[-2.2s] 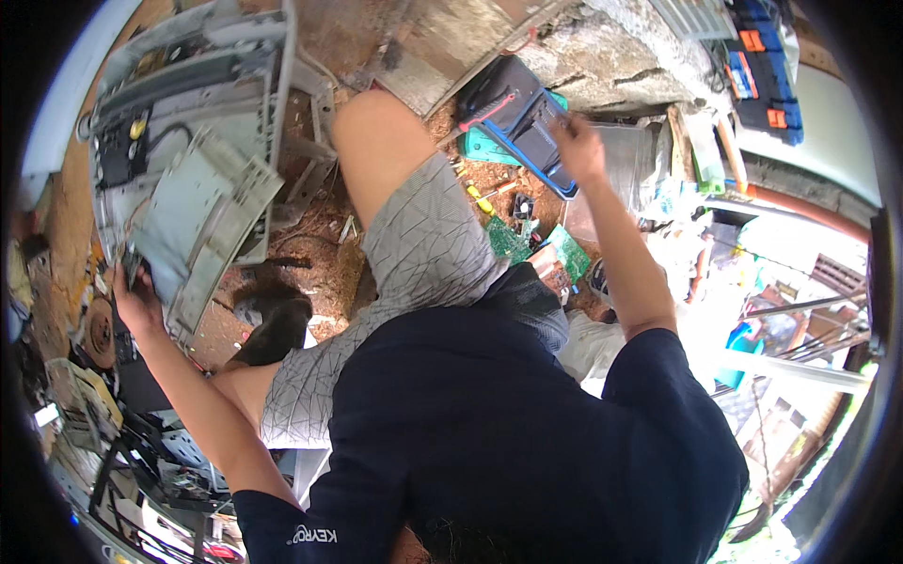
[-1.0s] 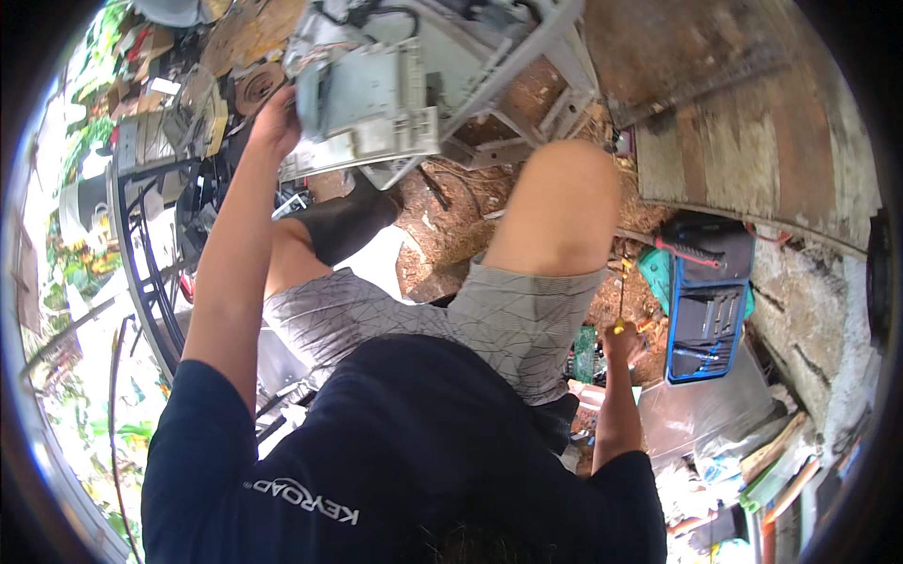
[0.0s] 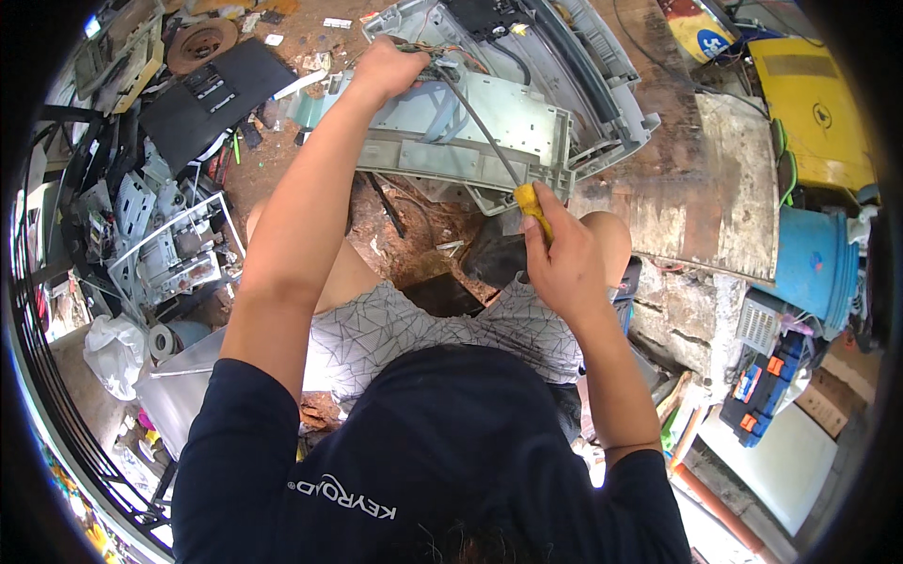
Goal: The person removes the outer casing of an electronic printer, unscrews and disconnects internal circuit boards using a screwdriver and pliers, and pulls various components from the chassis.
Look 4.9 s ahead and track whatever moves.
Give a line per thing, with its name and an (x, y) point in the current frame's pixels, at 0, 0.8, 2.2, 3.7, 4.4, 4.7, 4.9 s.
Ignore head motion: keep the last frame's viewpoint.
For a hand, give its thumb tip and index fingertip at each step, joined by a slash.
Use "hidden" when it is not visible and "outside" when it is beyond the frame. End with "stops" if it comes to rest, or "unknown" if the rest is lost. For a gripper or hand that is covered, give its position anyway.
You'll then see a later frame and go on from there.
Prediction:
yellow-handled screwdriver: (523, 195) (529, 178) (492, 193) (462, 57) (472, 59) (571, 102) (605, 118)
left hand: (423, 57)/(405, 53) (434, 55)/(417, 57) (428, 59)/(413, 59) (430, 62)/(409, 36) (432, 64)/(410, 39) (432, 61)/(408, 36) (423, 52)/(397, 24)
right hand: (533, 220)/(541, 184) (540, 210)/(551, 177) (495, 213)/(510, 182) (458, 63)/(463, 59) (453, 66)/(468, 59) (552, 101)/(567, 86) (594, 121)/(606, 106)

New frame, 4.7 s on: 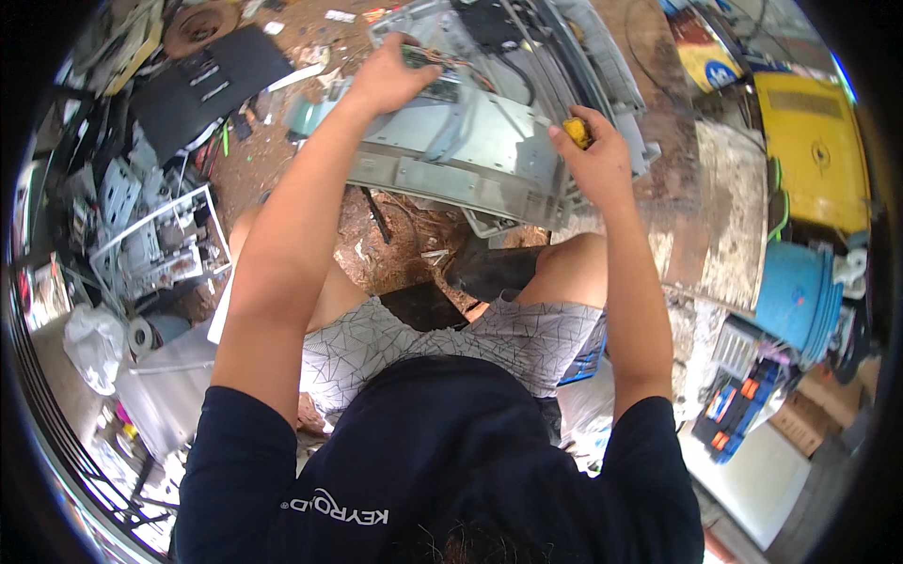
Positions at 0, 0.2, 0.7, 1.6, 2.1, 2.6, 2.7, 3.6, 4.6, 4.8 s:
yellow-handled screwdriver: (574, 128) (605, 146) (585, 143) (575, 164) stops
orange and black pliers: hidden hidden hidden hidden hidden hidden hidden (589, 218) (560, 134) (580, 143)
green circuit board: (427, 70) (417, 68) (395, 52) (351, 24) (360, 46) (373, 60) (366, 57) (401, 75) (395, 68) (395, 68)
grey metal and plastic printer panel: (444, 148) (444, 148) (444, 148) (444, 148) (444, 148) (427, 143) (419, 144) (434, 141) (419, 140) (419, 140)
left hand: (434, 71)/(411, 41) (425, 61)/(401, 28) (367, 39)/(346, 17) (378, 22)/(352, 6) (378, 37)/(365, 25) (396, 81)/(353, 50) (378, 86)/(346, 49) (435, 110)/(385, 81) (544, 170)/(546, 150) (559, 183)/(559, 162)
right hand: (554, 125)/(570, 110) (594, 148)/(607, 133) (607, 138)/(620, 131) (483, 310)/(488, 290) (484, 310)/(500, 301) (485, 308)/(500, 305) (487, 309)/(503, 304) (583, 245)/(611, 197) (543, 185)/(538, 150) (551, 196)/(543, 157)

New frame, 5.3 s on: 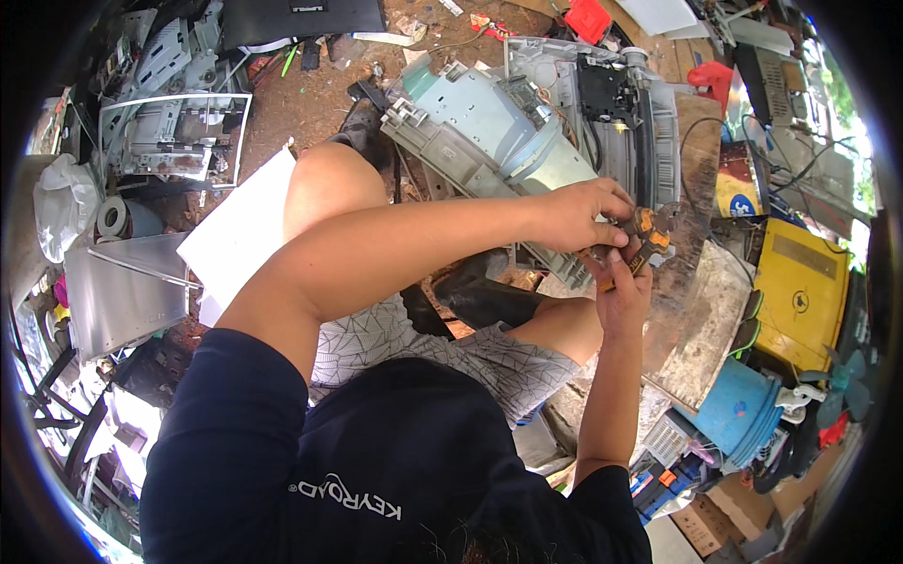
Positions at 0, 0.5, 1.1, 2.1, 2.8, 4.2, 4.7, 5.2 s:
orange and black pliers: (646, 230) (629, 202) (566, 148) (557, 144) (555, 139) (605, 173) (674, 192) (581, 146)
green circuit board: (526, 96) (534, 102) (543, 110) (542, 109) (545, 110) (558, 118) (551, 116) (539, 115)
left hand: (620, 242)/(625, 229) (584, 127)/(585, 97) (522, 110)/(543, 109) (517, 100)/(541, 100) (523, 99)/(543, 102) (521, 128)/(554, 135) (537, 153)/(543, 136) (538, 124)/(533, 93)
right hand: (615, 252)/(618, 224) (616, 227)/(632, 206) (583, 184)/(594, 154) (574, 180)/(585, 159) (575, 174)/(586, 157) (598, 198)/(612, 179) (672, 216)/(654, 176) (595, 184)/(605, 148)

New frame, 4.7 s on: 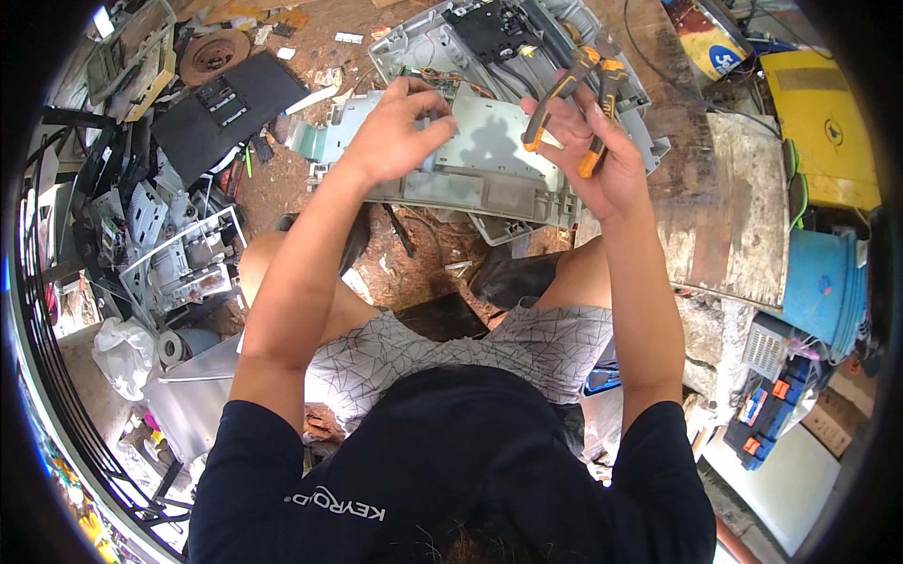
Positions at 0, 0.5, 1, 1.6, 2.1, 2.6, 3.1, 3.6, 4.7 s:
orange and black pliers: (588, 79) (486, 95) (469, 86) (461, 88) (461, 83) (468, 99) (483, 101) (584, 107) (459, 87)
left hand: (442, 130)/(441, 111) (429, 104)/(414, 79) (430, 99)/(414, 81) (427, 101)/(413, 85) (430, 101)/(415, 84) (428, 104)/(414, 86) (425, 88)/(417, 82) stops
right hand: (601, 105)/(559, 77) (528, 121)/(509, 82) (513, 103)/(494, 71) (505, 99)/(494, 69) (509, 83)/(507, 71) (499, 122)/(523, 120) (533, 109)/(518, 79) (598, 126)/(566, 95) (503, 90)/(496, 71)

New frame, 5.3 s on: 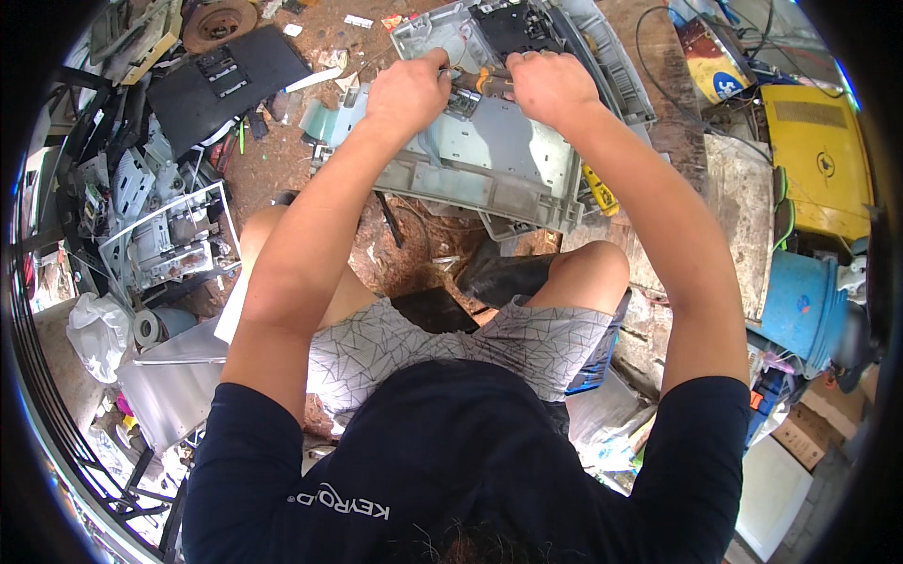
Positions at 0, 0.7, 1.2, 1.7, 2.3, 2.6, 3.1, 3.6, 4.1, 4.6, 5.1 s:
orange and black pliers: (487, 82) (673, 228) (557, 354) hidden hidden hidden hidden hidden hidden hidden hidden
green circuit board: (460, 96) (444, 79) hidden hidden (443, 37) (441, 30) (430, 42) (431, 35) (420, 34) (428, 34) (428, 33)
left hand: (445, 77)/(441, 68) (448, 92)/(431, 106) (458, 105)/(450, 84) (411, 88)/(381, 99) (444, 50)/(407, 21) (427, 33)/(424, 21) (444, 35)/(440, 39) (443, 38)/(438, 34) (431, 41)/(422, 36) (443, 41)/(434, 18) (439, 39)/(433, 19)
right hand: (522, 82)/(527, 72) (653, 236)/(657, 226) (545, 362)/(551, 362) (630, 290)/(631, 293) (455, 69)/(463, 45) (444, 44)/(466, 23) (460, 38)/(461, 37) (465, 32)/(468, 36) (451, 47)/(449, 29) (451, 37)/(453, 32) (467, 48)/(470, 46)

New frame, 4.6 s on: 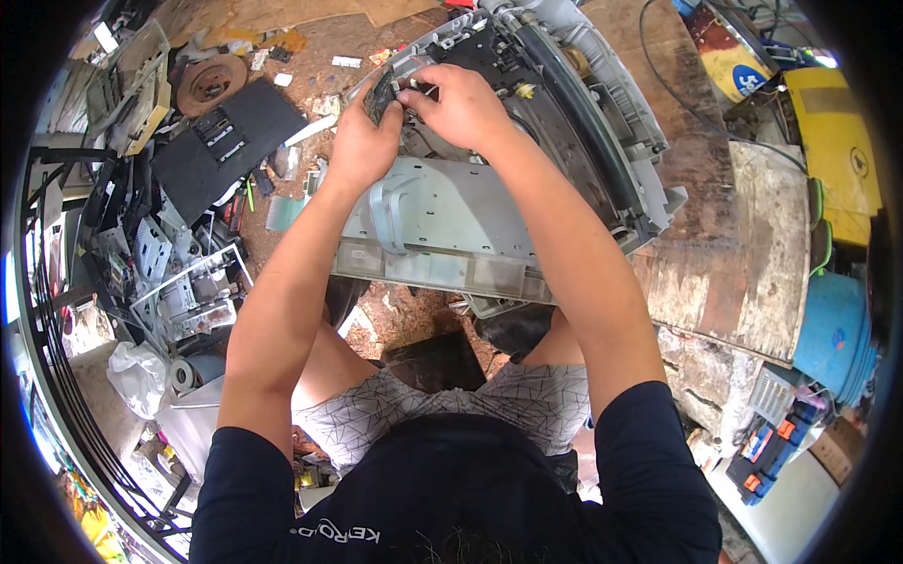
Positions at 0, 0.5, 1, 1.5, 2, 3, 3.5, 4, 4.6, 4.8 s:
green circuit board: (382, 96) (384, 94) (384, 100) (387, 105) (377, 86) (349, 74) (554, 243) (587, 422) hidden hidden
grey metal and plastic printer panel: (430, 226) (430, 226) (430, 226) (430, 226) (430, 226) (430, 226) (430, 226) (430, 226) (427, 197) (425, 197)
left hand: (398, 103)/(388, 74) (395, 99)/(387, 75) (393, 95)/(399, 86) (394, 92)/(402, 74) (379, 89)/(376, 74) (281, 46)/(365, 32) (494, 288)/(570, 127) (447, 258)/(452, 207) (381, 234)/(384, 228) (386, 226)/(381, 212)
right hand: (407, 95)/(412, 86) (432, 100)/(438, 96) (406, 130)/(417, 100) (419, 133)/(425, 127) (480, 94)/(484, 98) (479, 108)/(483, 105) (593, 263)/(585, 212) (593, 424)/(599, 416) (554, 407)/(552, 406) (593, 376)/(595, 369)

